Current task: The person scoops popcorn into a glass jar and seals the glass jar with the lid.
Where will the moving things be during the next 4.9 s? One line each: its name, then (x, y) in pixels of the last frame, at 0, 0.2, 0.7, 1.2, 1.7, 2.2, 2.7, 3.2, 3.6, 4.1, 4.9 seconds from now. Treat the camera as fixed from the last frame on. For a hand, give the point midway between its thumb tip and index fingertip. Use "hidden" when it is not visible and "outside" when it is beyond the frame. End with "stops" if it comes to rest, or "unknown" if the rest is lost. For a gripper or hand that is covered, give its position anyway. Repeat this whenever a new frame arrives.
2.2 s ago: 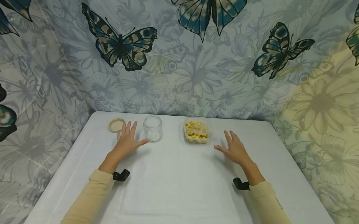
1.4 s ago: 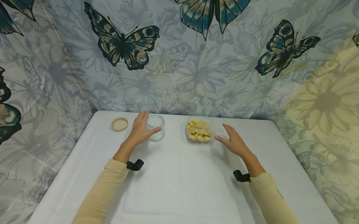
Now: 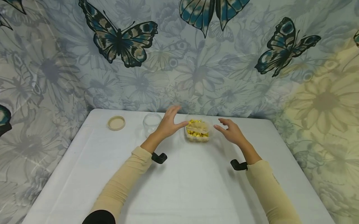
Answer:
clear plastic scoop: (201, 128) (201, 128) (201, 128) (201, 128) (201, 128) (207, 125) (215, 121) (211, 125) (207, 127) stops
left hand: (190, 114) (193, 117) (195, 121) (195, 126) stops
right hand: (222, 122) (221, 122) (222, 124) (222, 127) (222, 129) (228, 119) (230, 112) (224, 114) (224, 118) (220, 125) (224, 124)

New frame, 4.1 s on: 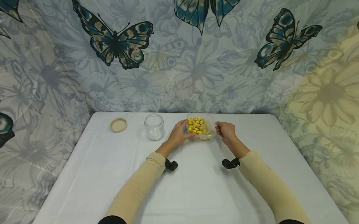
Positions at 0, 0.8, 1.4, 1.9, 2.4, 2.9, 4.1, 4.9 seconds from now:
right hand: (222, 122) (225, 121) (225, 126) (223, 126) (226, 125) (227, 125) (229, 123) (229, 121)

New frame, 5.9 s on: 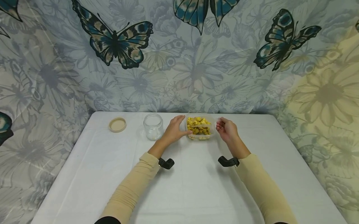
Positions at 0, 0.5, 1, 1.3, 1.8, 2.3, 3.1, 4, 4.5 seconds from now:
clear plastic scoop: (200, 121) (197, 118) (191, 113) (188, 112) (181, 112) (175, 112) (171, 114) (165, 112) (166, 109)
left hand: (193, 124) (190, 120) (185, 116) (179, 115) (168, 115) (156, 117) (156, 122) stops
right hand: (226, 118) (222, 114) (217, 108) (213, 107) (206, 106) (199, 107) (194, 108) (182, 98) (181, 97)

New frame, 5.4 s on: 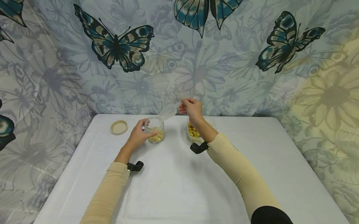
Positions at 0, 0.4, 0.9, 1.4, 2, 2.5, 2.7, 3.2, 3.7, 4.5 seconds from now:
clear plastic scoop: (168, 111) (169, 111) (171, 110) (173, 110) (177, 107) (181, 105) (184, 103) (193, 101) (200, 104) (209, 111)
left hand: (157, 125) (157, 126) (157, 125) (157, 125) (156, 123) (160, 116) (164, 113) (177, 111) (186, 116) (193, 125)
right hand: (186, 100) (188, 99) (190, 99) (192, 97) (197, 96) (203, 93) (206, 91) (215, 91) (223, 94) (228, 102)

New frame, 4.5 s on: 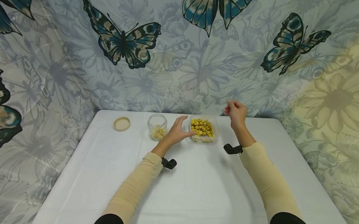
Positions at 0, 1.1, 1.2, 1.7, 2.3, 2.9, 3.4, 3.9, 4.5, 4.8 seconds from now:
clear plastic scoop: (213, 111) (216, 117) (215, 119) (210, 124) (208, 129) stops
right hand: (232, 102) (229, 107) (229, 108) (224, 112) (226, 124) stops

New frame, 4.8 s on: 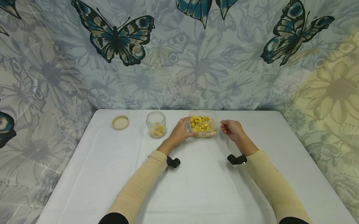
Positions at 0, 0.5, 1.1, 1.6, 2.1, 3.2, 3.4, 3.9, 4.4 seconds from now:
right hand: (226, 122) (227, 122) (230, 121) (231, 121) (231, 120) (231, 118) (231, 118) (231, 115) (230, 113)

